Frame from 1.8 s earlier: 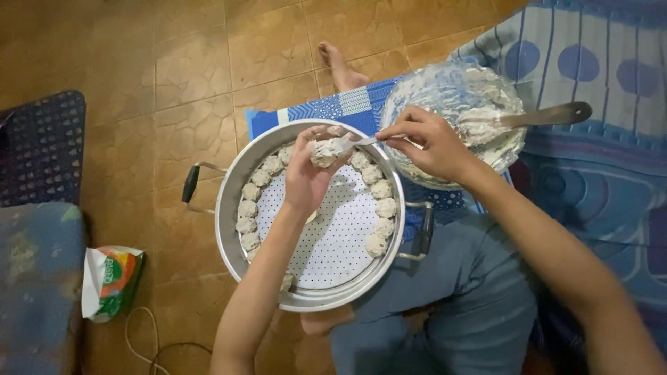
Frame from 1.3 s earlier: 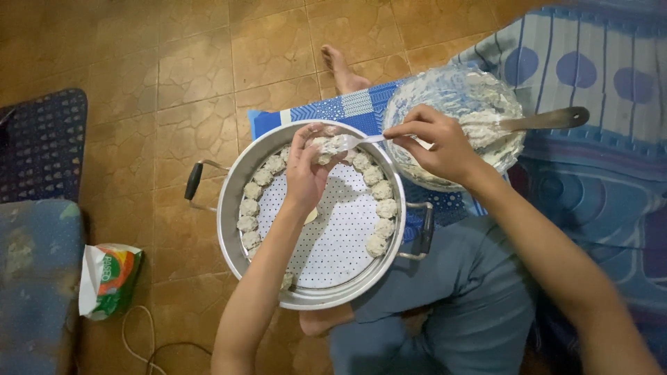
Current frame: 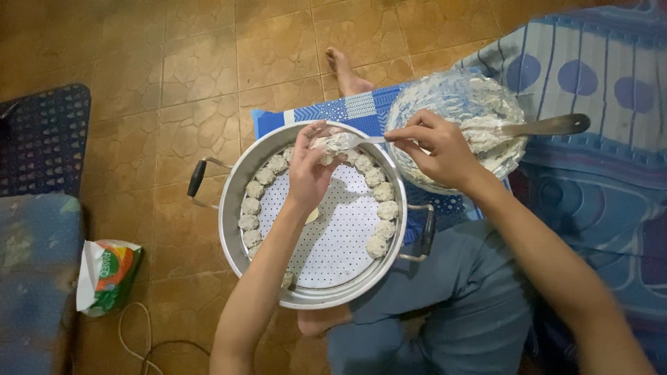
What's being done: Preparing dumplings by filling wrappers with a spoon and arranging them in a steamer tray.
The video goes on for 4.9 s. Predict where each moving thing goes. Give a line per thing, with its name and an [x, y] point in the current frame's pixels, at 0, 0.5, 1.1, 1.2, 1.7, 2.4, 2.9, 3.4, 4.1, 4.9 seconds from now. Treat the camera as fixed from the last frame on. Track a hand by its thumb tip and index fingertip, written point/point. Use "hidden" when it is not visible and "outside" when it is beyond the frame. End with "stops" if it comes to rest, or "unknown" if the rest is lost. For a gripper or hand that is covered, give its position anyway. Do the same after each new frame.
metal fork: [368, 141] [367, 138] [374, 128] [375, 125] [374, 137] [371, 140] [371, 134] [366, 143] [369, 140] [372, 134]
left hand: [323, 148]/[323, 120] [323, 145]/[322, 120] [324, 146]/[319, 121] [323, 146]/[321, 121] [318, 148]/[319, 118] [318, 150]/[319, 118] [313, 149]/[316, 119] [304, 141]/[316, 118] [314, 142]/[317, 122] [318, 153]/[317, 118]
right hand: [398, 139]/[387, 137] [397, 139]/[387, 135] [408, 129]/[394, 125] [408, 129]/[394, 124] [401, 136]/[390, 131] [403, 138]/[386, 137] [402, 133]/[386, 132] [396, 143]/[383, 141] [402, 137]/[386, 138] [406, 132]/[389, 132]

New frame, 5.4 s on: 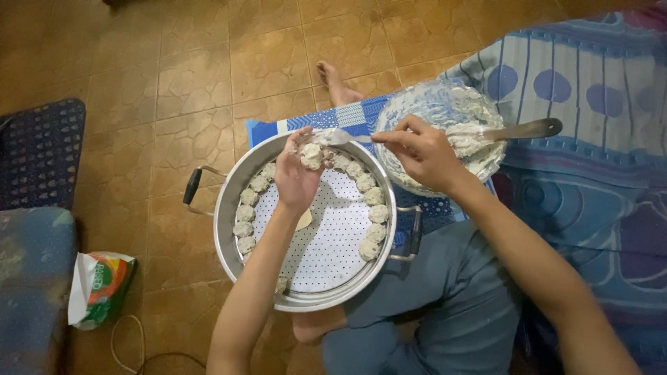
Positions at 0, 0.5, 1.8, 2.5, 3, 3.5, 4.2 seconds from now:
metal fork: [359, 139] [358, 149] [368, 131] [362, 143] [356, 150] [355, 142] [353, 155]
left hand: [293, 148]/[307, 124] [287, 140]/[324, 143] [291, 140]/[326, 138] [283, 139]/[316, 131] [281, 140]/[313, 128] [282, 141]/[312, 128] [270, 140]/[298, 120]
right hand: [388, 139]/[373, 137] [387, 144]/[376, 146] [400, 131]/[382, 130] [393, 140]/[378, 140] [387, 148]/[370, 147] [385, 143]/[367, 140] [380, 152]/[365, 151]

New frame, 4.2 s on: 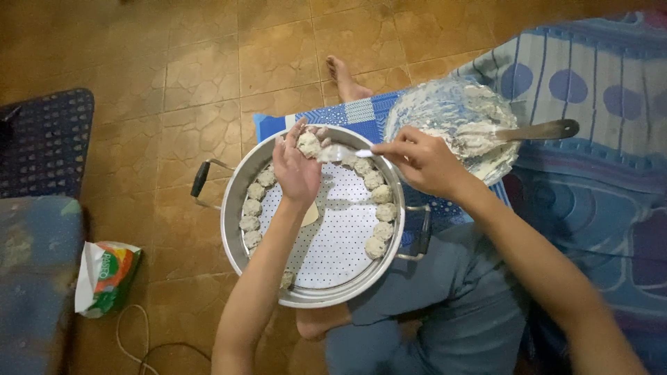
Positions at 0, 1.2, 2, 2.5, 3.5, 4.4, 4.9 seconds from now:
metal fork: [360, 153] [362, 144] [366, 137] [361, 146] [413, 107] [588, 127] [577, 129]
filled dumpling: [308, 145] [312, 144] [322, 146] [322, 145] [340, 247] [351, 263] [367, 271]
left hand: [276, 136]/[304, 117] [282, 144]/[303, 121] [289, 143]/[313, 114] [288, 139]/[317, 114] [347, 231]/[350, 231] [343, 243]/[347, 241] [356, 255]/[361, 241]
right hand: [387, 151]/[372, 150] [390, 146]/[376, 144] [395, 139]/[377, 135] [389, 147]/[375, 145] [442, 122]/[434, 115] [666, 143]/[648, 129] [647, 148]/[628, 135]

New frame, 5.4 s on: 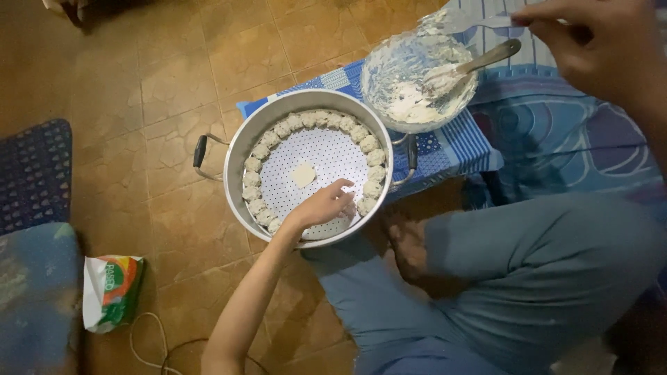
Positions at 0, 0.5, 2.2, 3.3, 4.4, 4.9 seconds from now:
metal fork: [488, 22] [508, 13] hidden [435, 38] [418, 90] [437, 98]
square dumpling wrapper: [303, 175] [303, 175] [308, 176] [305, 182] [339, 131] [341, 133]
left hand: [348, 196]/[352, 186] [352, 204]/[347, 182] [304, 189]/[301, 169] [289, 181]/[297, 175] [340, 123]/[335, 119] [341, 125]/[344, 109]
right hand: [537, 22]/[522, 17] [570, 20]/[557, 12] unknown

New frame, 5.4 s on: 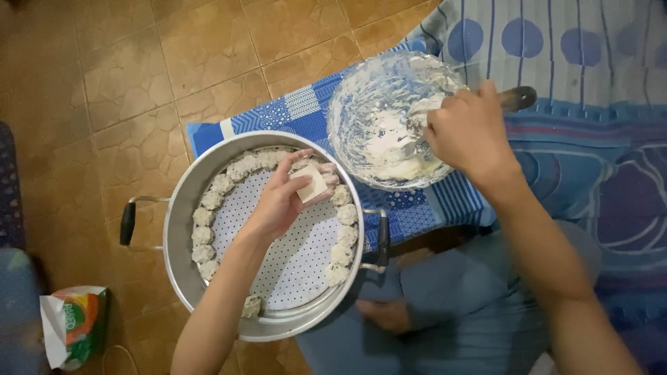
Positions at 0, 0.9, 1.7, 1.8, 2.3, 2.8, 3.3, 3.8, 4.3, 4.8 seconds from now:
metal fork: [423, 127] [429, 130] [411, 151] [409, 152] [415, 143] [416, 113] [346, 150] [350, 150] [352, 143] [358, 133]
square dumpling wrapper: [310, 183] [311, 179] [324, 182] [323, 181] [322, 182] [317, 176] [315, 170] [314, 170] [309, 164] [307, 160]
left hand: [309, 177]/[311, 149] [310, 176]/[306, 142] [327, 179]/[322, 148] [327, 179]/[322, 148] [324, 178]/[320, 147] [308, 167]/[309, 141] [289, 159]/[304, 135] [299, 168]/[302, 136] [303, 167]/[296, 136] [299, 164]/[294, 137]
right hand: [435, 119]/[436, 124] [442, 118]/[451, 113] [422, 132]/[427, 137] [422, 134]/[428, 138] [429, 131]/[436, 132] [424, 113]/[426, 109] [380, 139]/[366, 144] [381, 140]/[368, 142] [385, 134]/[371, 134] [391, 126]/[379, 124]

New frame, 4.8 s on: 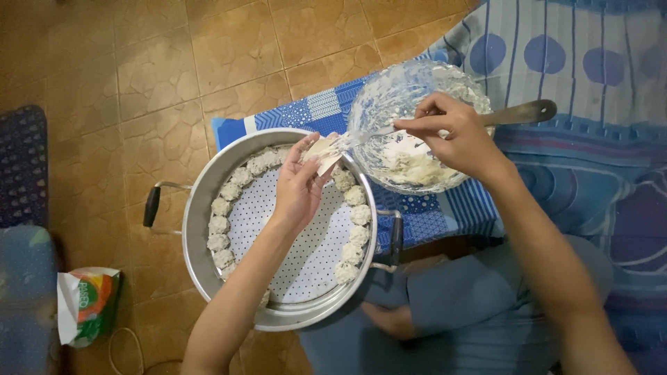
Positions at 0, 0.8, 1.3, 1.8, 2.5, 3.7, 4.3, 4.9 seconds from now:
metal fork: [377, 131] [372, 139] [370, 142] [375, 135] [373, 136] [373, 136] [366, 143] [363, 146]
right hand: [410, 127]/[398, 124] [404, 134]/[392, 134] [406, 137]/[388, 138] [411, 129]/[394, 130] [404, 131]/[391, 129] [404, 133]/[393, 129] [396, 138]/[384, 137] [395, 142]/[381, 143]

